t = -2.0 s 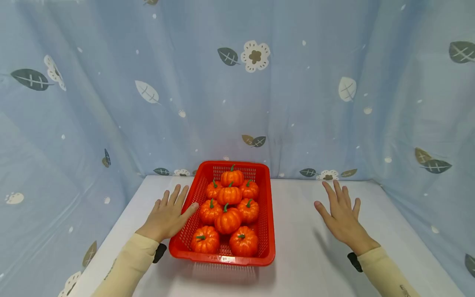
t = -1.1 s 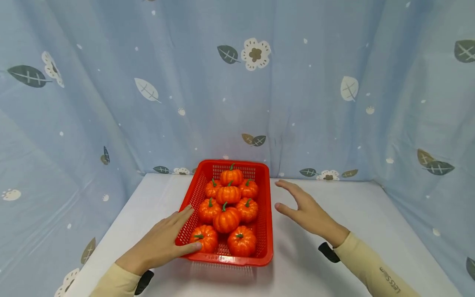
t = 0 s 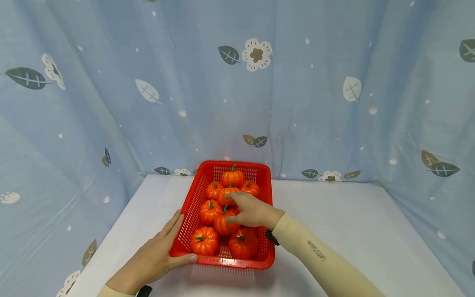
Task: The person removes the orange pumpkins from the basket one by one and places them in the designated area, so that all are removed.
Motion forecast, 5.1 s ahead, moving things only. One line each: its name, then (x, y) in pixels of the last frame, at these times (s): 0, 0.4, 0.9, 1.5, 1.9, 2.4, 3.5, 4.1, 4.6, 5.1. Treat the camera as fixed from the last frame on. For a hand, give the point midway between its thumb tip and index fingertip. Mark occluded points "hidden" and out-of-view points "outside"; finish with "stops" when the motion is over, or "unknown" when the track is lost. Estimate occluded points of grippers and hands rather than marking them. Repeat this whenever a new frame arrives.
small orange pumpkin: (225, 222) (225, 222) (225, 224) (225, 223) (225, 213) (233, 196) (289, 175) (290, 188) (291, 197) (290, 201)
right hand: (223, 211) (220, 221) (218, 227) (218, 225) (219, 207) (230, 188) (291, 171) (291, 189) (293, 199) (292, 202)

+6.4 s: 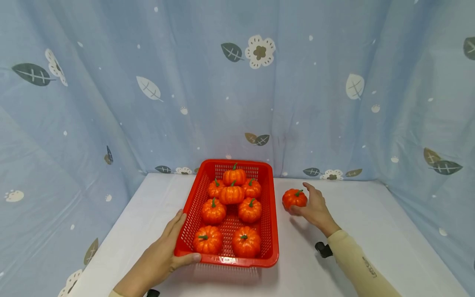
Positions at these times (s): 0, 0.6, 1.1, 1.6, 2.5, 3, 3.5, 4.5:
small orange pumpkin: (232, 195) (232, 195) (232, 195) (231, 195) (231, 194) (233, 189) (237, 185) (265, 182)
right hand: (297, 197) (263, 179) (241, 179) (235, 186) (230, 191) (229, 188) (233, 185) (261, 180)

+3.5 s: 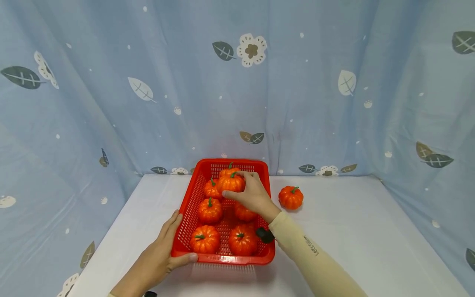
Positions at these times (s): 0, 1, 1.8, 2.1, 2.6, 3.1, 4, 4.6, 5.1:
small orange pumpkin: (231, 184) (258, 180) (296, 179) (307, 182) (319, 192) (321, 198) (320, 203) stops
right hand: (227, 184) (255, 178) (295, 178) (309, 180) (320, 192) (323, 199) (321, 195) (284, 181) (244, 167)

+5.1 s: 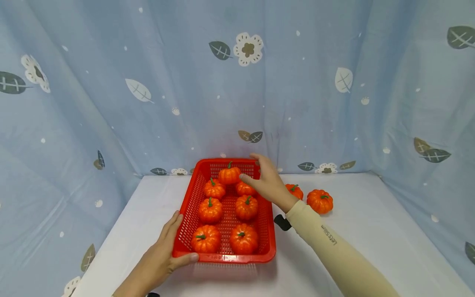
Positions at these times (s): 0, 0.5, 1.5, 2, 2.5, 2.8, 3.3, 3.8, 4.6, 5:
small orange pumpkin: (229, 175) (229, 175) (229, 175) (227, 166) (244, 160) (265, 164) (300, 172) (335, 184) (350, 199) (347, 204)
right hand: (243, 166) (232, 163) (226, 173) (225, 163) (245, 159) (267, 163) (303, 172) (339, 185) (354, 201) (351, 207)

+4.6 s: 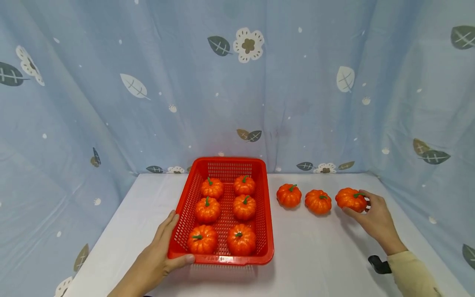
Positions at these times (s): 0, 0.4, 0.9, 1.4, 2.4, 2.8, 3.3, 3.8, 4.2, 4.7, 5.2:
small orange pumpkin: (350, 200) (347, 205) (346, 207) stops
right hand: (353, 202) (350, 207) (349, 210) (350, 207) (333, 191) (313, 195) (297, 196) (263, 201) (239, 219) (231, 239) (232, 247)

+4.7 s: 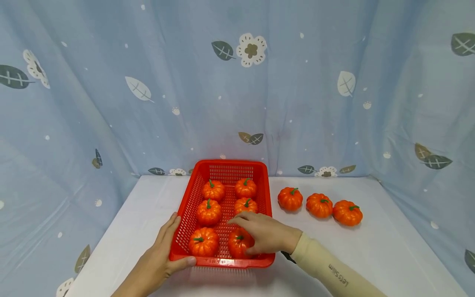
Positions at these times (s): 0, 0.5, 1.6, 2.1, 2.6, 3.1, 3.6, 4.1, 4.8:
small orange pumpkin: (240, 243) (241, 245) (243, 225) (291, 211) (344, 201) (371, 199) (378, 208) (375, 215) (374, 217)
right hand: (233, 241) (233, 249) (237, 226) (288, 212) (343, 201) (373, 197) (380, 203) (377, 211) (380, 201)

